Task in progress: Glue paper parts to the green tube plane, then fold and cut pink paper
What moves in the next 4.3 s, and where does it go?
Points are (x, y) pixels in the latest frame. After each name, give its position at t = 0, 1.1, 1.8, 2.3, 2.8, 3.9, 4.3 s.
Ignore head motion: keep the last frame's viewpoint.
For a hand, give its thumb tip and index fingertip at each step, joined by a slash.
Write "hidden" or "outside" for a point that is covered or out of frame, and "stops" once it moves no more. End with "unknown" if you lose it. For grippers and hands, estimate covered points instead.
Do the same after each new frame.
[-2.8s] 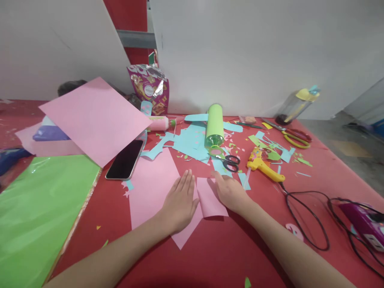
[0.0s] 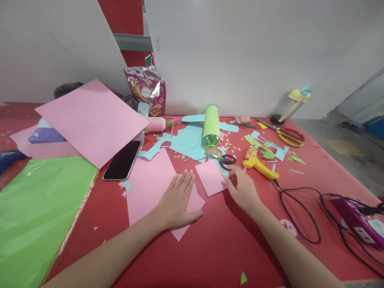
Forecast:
small pink paper rectangle: (196, 201) (194, 197) (200, 176) (199, 194) (205, 181) (202, 186) (199, 189)
left hand: (199, 207)/(194, 176) (201, 205)/(201, 182) (189, 182)/(184, 165) (188, 182)/(191, 184) (186, 178)/(188, 182) (193, 197)/(201, 188) (189, 202)/(198, 193)
right hand: (226, 178)/(223, 170) (209, 203)/(199, 192) (216, 197)/(205, 178) (216, 187)/(214, 172) (223, 181)/(224, 177) (214, 187)/(213, 187) (209, 194)/(199, 180)

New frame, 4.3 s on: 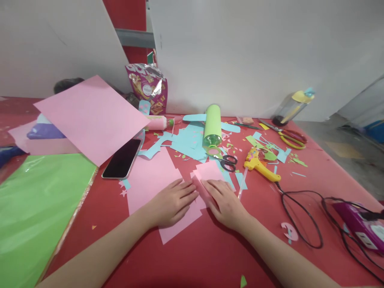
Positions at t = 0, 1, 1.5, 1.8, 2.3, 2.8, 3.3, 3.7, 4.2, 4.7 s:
large notched pink paper sheet: (154, 186) (161, 183) stops
left hand: (189, 203)/(199, 194) (191, 203)/(197, 194) (191, 206)/(195, 199) (187, 204)/(191, 203) (189, 198)/(194, 195) (187, 197)/(191, 197) (189, 201)/(193, 202) stops
right hand: (210, 196)/(200, 181) (215, 189)/(209, 181) (207, 198)/(196, 187) (203, 197)/(194, 186) (204, 197)/(195, 189) stops

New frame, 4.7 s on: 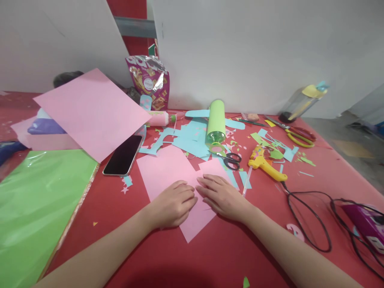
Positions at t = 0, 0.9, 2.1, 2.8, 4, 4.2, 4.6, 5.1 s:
left hand: (191, 204)/(197, 203) (192, 214)/(199, 203) (192, 219)/(197, 204) stops
right hand: (204, 197)/(197, 189) (207, 196)/(204, 195) (214, 192)/(205, 185) (213, 193)/(206, 189) (231, 231)/(216, 227) (228, 227)/(212, 215) (221, 215)/(207, 198) (211, 192)/(203, 179)

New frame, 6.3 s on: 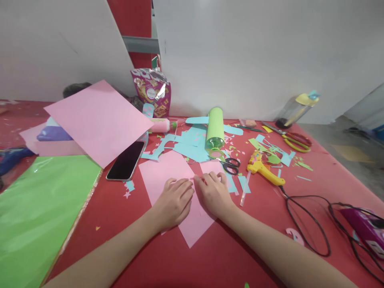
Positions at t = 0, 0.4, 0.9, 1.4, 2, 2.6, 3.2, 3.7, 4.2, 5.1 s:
small pink paper rectangle: (197, 194) (197, 195) (197, 197) (198, 200) (201, 208) (198, 209) (195, 205) stops
left hand: (189, 198)/(195, 192) (188, 198)/(194, 191) (189, 198)/(195, 192) (187, 201)/(197, 195) (183, 201)/(196, 197) (187, 192)/(184, 198) (185, 191)/(189, 187) (184, 192)/(191, 184) (188, 196)/(191, 184) (190, 198)/(191, 184)
right hand: (204, 184)/(196, 176) (202, 184)/(196, 181) (200, 183)/(196, 185) (202, 187)/(197, 189) (205, 185)/(203, 192) (198, 183)/(197, 181) (197, 183)/(195, 182) (199, 179)/(201, 188) (198, 182)/(202, 190) (199, 186)/(205, 195)

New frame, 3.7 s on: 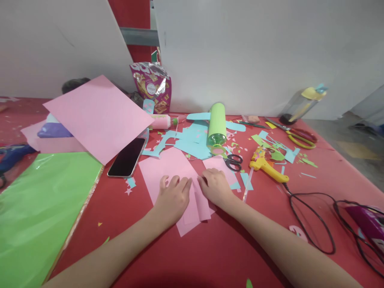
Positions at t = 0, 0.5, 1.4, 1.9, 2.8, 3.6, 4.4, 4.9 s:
small pink paper rectangle: (198, 202) (198, 202) (199, 200) (200, 186) (201, 185) (202, 185) stops
left hand: (185, 189)/(192, 181) (190, 193)/(193, 181) (192, 195)/(193, 181) (192, 195)/(193, 179) (195, 199)/(193, 178) stops
right hand: (201, 176)/(203, 185) (200, 179)/(204, 187) (201, 183)/(207, 192) (203, 174)/(204, 182) (204, 177)/(208, 188) (205, 182)/(210, 193) (208, 188)/(212, 200) (207, 192)/(215, 203)

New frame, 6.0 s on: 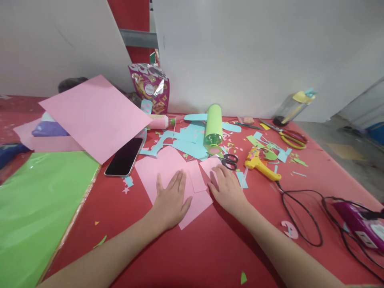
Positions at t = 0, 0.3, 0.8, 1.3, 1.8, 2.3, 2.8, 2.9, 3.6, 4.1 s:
small pink paper square: (209, 168) (209, 167) (208, 165) (189, 182) (190, 178) (166, 149) stops
small pink paper rectangle: (197, 176) (194, 174) (187, 180) (187, 180) (187, 180) (187, 180) (187, 180) (187, 180) (198, 189) (196, 181)
left hand: (189, 193)/(186, 174) (184, 189)/(185, 172) (186, 189)/(189, 175) (177, 175)/(189, 177) (179, 177)/(182, 171) (170, 172)/(162, 154) (176, 181)/(181, 165) (176, 181)/(181, 167) (188, 185)/(188, 179) (186, 180)/(186, 177)
right hand: (212, 181)/(211, 172) (215, 180)/(211, 172) (221, 177)/(213, 166) (210, 186)/(199, 184) (209, 186)/(198, 185) (199, 194)/(195, 182) (199, 190)/(197, 187) (201, 188)/(198, 188) (214, 189)/(203, 194) (234, 165)/(228, 165)

